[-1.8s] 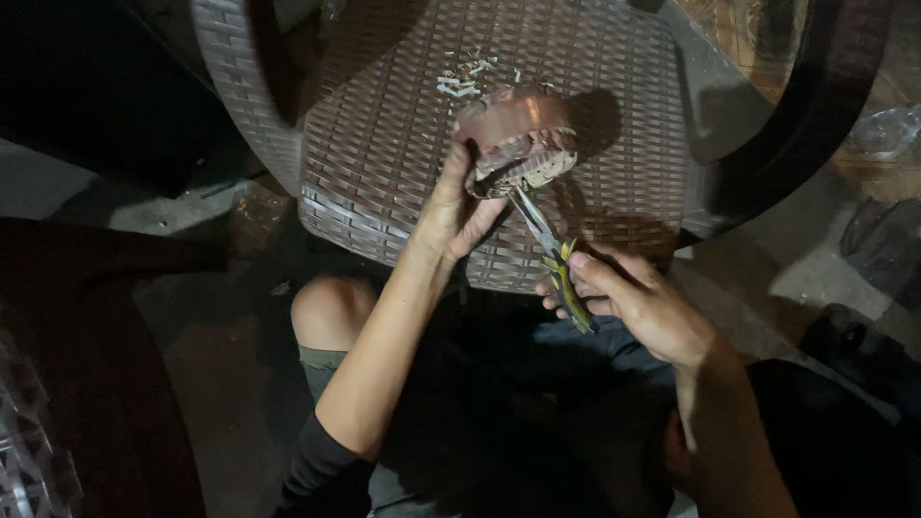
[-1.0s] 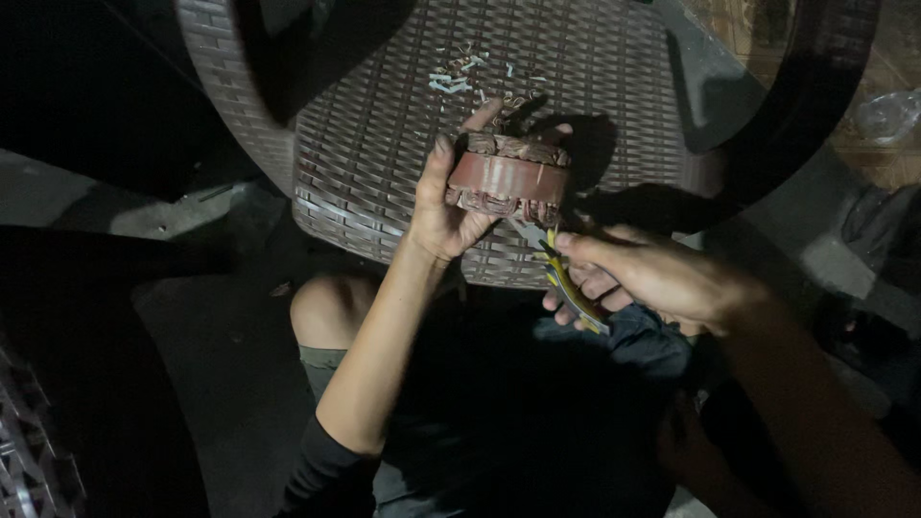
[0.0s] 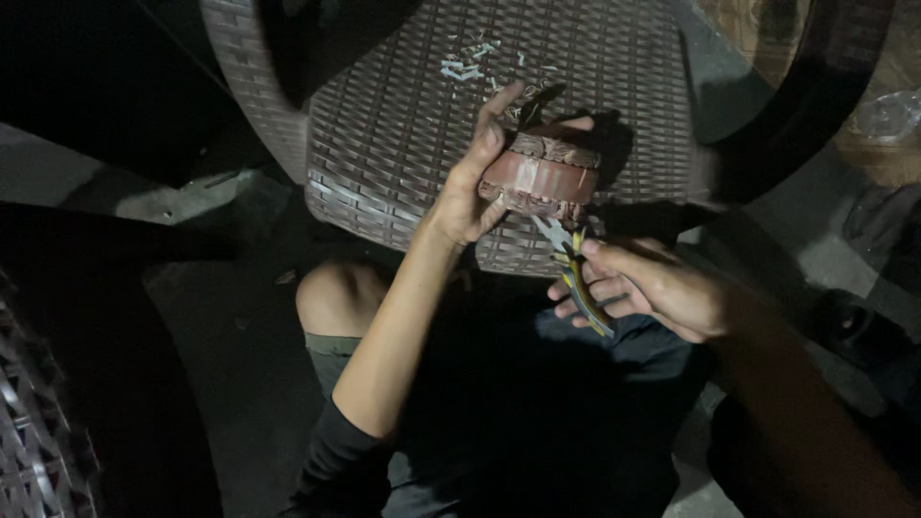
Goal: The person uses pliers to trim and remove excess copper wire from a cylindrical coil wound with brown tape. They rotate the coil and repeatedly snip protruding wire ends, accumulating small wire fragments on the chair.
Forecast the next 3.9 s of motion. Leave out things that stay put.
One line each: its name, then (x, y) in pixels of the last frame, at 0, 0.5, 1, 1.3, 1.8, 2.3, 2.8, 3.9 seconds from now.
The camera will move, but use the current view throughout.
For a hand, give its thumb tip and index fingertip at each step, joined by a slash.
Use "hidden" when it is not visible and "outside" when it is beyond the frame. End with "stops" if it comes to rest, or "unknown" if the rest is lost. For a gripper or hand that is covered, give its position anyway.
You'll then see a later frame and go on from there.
cylindrical copper coil with brown band: (541, 174) (541, 173) (543, 174) (544, 176) (547, 173) (550, 180) (550, 175) (518, 114)
yellow and black long-nose pliers: (574, 255) (576, 244) (577, 244) (583, 243) (583, 239) (573, 245) (573, 244) (543, 247)
left hand: (491, 130)/(524, 81) (499, 131)/(527, 82) (502, 125)/(530, 84) (501, 125)/(531, 81) (511, 129)/(529, 82) (521, 134)/(517, 78) (517, 132)/(518, 78) (442, 85)/(519, 78)
right hand: (592, 241)/(562, 275) (591, 228)/(562, 266) (591, 230)/(564, 266) (599, 229)/(567, 267) (597, 222)/(568, 270) (589, 230)/(567, 288) (581, 228)/(582, 276) (565, 244)/(538, 260)

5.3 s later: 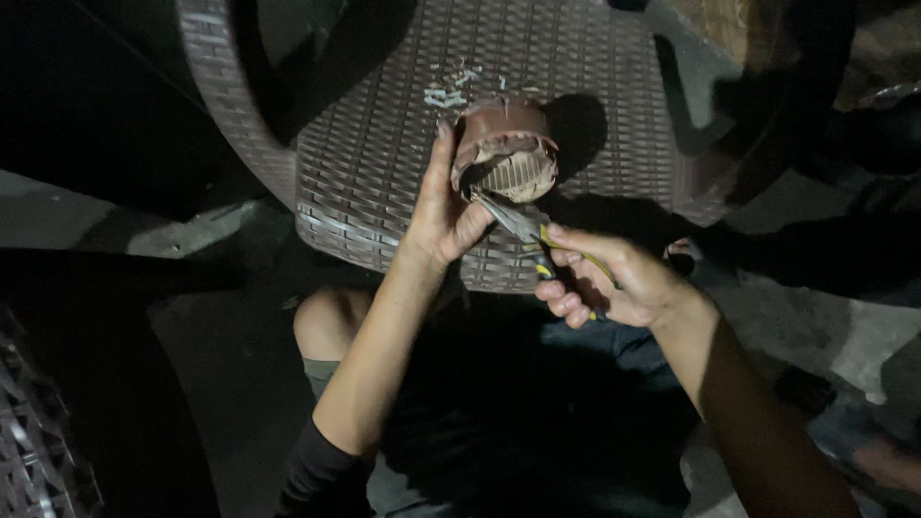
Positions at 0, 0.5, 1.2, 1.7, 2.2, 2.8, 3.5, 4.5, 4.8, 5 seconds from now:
cylindrical copper coil with brown band: (505, 150) (500, 147) (506, 140) (508, 159) (511, 169) (497, 162) (495, 161) (504, 167) (503, 167) (504, 159)
yellow and black long-nose pliers: (543, 246) (528, 246) (506, 251) (527, 274) (534, 260) (514, 259) (506, 259) (515, 269) stops
left hand: (439, 120)/(510, 125) (447, 119)/(510, 123) (446, 118)/(512, 102) (447, 132)/(512, 94) (460, 138)/(510, 110) (438, 133)/(506, 127) (434, 132)/(500, 121) (431, 129)/(510, 122) (427, 120)/(521, 128) (429, 120)/(518, 125)
right hand: (556, 225)/(570, 263) (525, 242)/(529, 274) (500, 277)/(529, 254) (544, 262)/(511, 294) (548, 240)/(562, 284) (512, 257)/(512, 288) (495, 270)/(504, 273) (516, 279)/(499, 280) stops

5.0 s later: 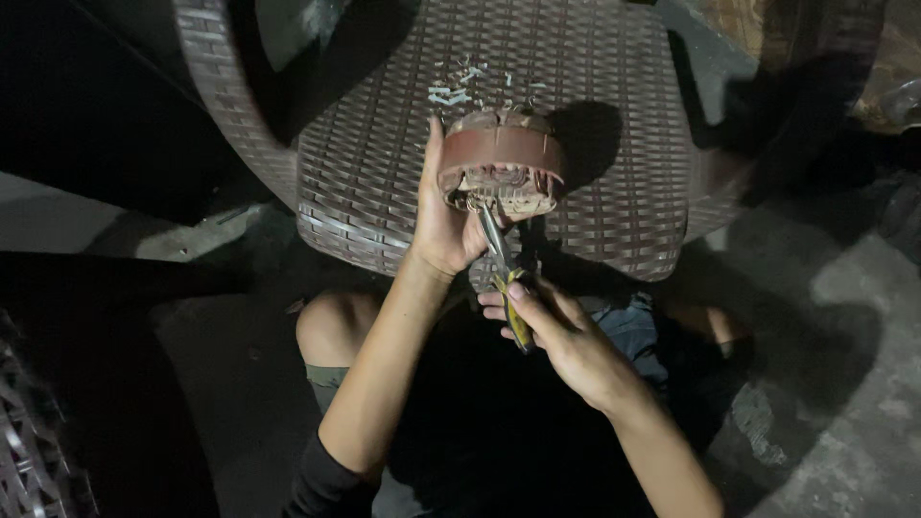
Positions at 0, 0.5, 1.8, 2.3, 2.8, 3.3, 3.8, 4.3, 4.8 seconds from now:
cylindrical copper coil with brown band: (501, 164) (500, 164) (483, 165) (500, 195) (505, 205) (517, 168) (520, 188) (518, 191) (524, 199)
yellow and black long-nose pliers: (508, 278) (516, 277) (519, 278) (530, 276) (535, 277) (543, 263) (543, 263) (545, 268) (538, 270)
left hand: (425, 125)/(515, 130) (444, 138)/(509, 139) (430, 136)/(502, 125) (448, 125)/(495, 134) (445, 121)/(537, 123) (431, 118)/(532, 134) (448, 126)/(531, 136) (451, 128)/(529, 135) (464, 133)/(537, 138)
right hand: (516, 288)/(491, 284) (515, 294)/(497, 286) (532, 285)/(502, 290) (546, 264)/(515, 298) (548, 258)/(523, 314) (560, 247)/(529, 299) (561, 249)/(537, 313) (555, 251)/(532, 309) (550, 258)/(535, 298)

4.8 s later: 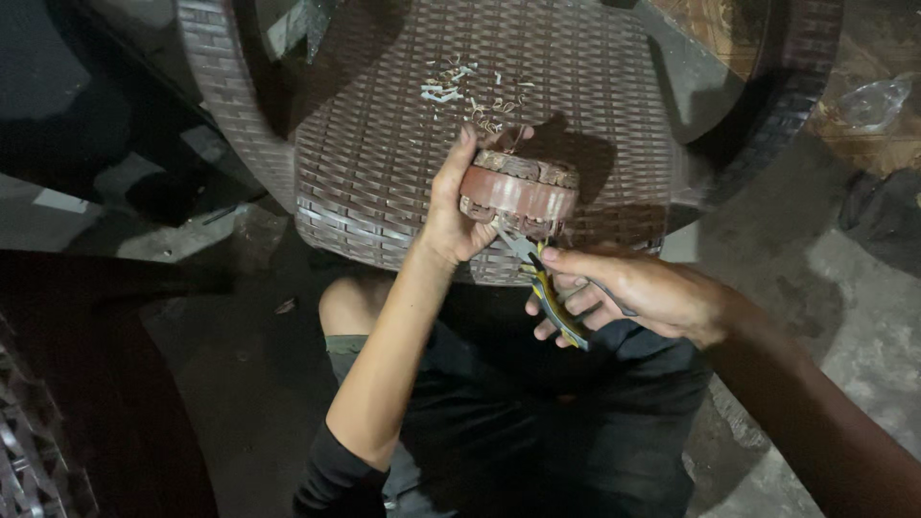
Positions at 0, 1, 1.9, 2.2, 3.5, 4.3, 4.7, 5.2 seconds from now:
cylindrical copper coil with brown band: (518, 193) (534, 189) (537, 182) (533, 181) (505, 151) (502, 144) (535, 133) (566, 138)
yellow and black long-nose pliers: (535, 260) (552, 250) (563, 249) (554, 252) (509, 264) (508, 250) (542, 243) (569, 249)
left hand: (460, 128)/(529, 134) (492, 126)/(537, 146) (493, 122)/(546, 156) (488, 119)/(542, 143) (427, 113)/(519, 118) (429, 114)/(515, 114) (479, 121)/(559, 139) (499, 146)/(491, 164)
right hand: (548, 247)/(532, 289) (569, 254)/(552, 306) (581, 289)/(594, 261) (571, 294)/(589, 261) (530, 288)/(507, 289) (490, 266)/(501, 279) (521, 259)/(528, 274) (553, 261)/(566, 273)

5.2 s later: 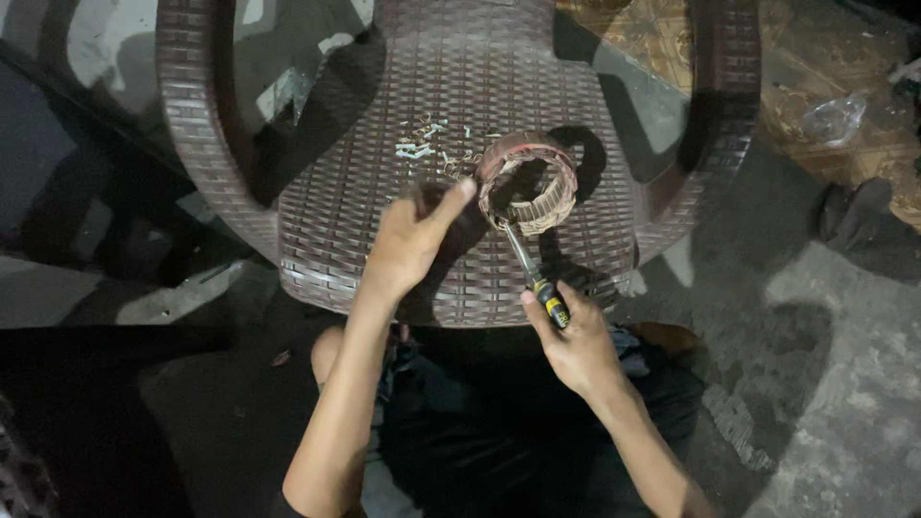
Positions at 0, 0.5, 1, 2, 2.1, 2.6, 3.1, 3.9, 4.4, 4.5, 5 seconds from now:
cylindrical copper coil with brown band: (527, 183) (494, 189) (451, 186) (482, 187) (478, 188) (446, 195) (448, 194) (452, 202) (455, 205) (459, 209) (465, 211)
yellow and black long-nose pliers: (540, 285) (519, 290) (484, 290) (543, 276) (540, 277) (520, 279) (515, 271) (510, 282) (504, 292) (504, 295) (502, 300)
left hand: (463, 196)/(461, 210) (477, 184)/(481, 158) (425, 185)/(436, 198) (465, 193)/(448, 158) (467, 190)/(449, 167) (441, 188)/(420, 178) (448, 197)/(416, 190) (450, 207)/(421, 187) (460, 210)/(433, 189) (464, 212)/(437, 187) (469, 207)/(450, 189)
right hand: (525, 298)/(540, 307) (507, 302)/(525, 311) (474, 310)/(482, 324) (541, 299)/(560, 293) (531, 291)/(566, 269) (512, 297)/(540, 271) (513, 297)/(534, 272) (496, 303)/(529, 322) (490, 309)/(522, 326) (490, 313)/(515, 325) (507, 276)/(480, 322)

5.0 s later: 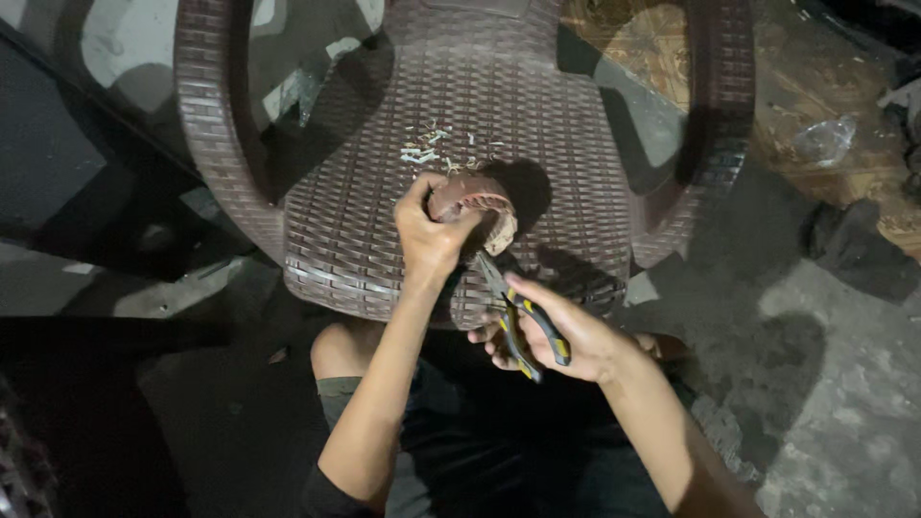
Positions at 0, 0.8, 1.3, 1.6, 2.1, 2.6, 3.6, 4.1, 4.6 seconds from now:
cylindrical copper coil with brown band: (472, 213) (490, 215) (496, 216) (505, 218) (508, 220) (508, 219) (501, 221) (485, 212) (485, 210)
yellow and black long-nose pliers: (507, 301) (519, 300) (520, 303) (519, 306) (511, 310) (507, 310) (498, 313) (501, 329) (514, 305)
left hand: (477, 210)/(459, 191) (499, 208)/(475, 193) (506, 209)/(480, 192) (515, 212)/(493, 190) (516, 212)/(499, 192) (514, 210)/(498, 197) (511, 213)/(495, 193) (488, 201)/(468, 187) (486, 197)/(469, 186)
right hand: (512, 278)/(484, 322) (530, 333)/(547, 310) (533, 328)/(552, 312) (513, 342)/(552, 311) (493, 360)/(504, 356) (483, 358)/(501, 368) (479, 338)/(490, 341) (522, 345)/(502, 334) (531, 315)/(501, 320)

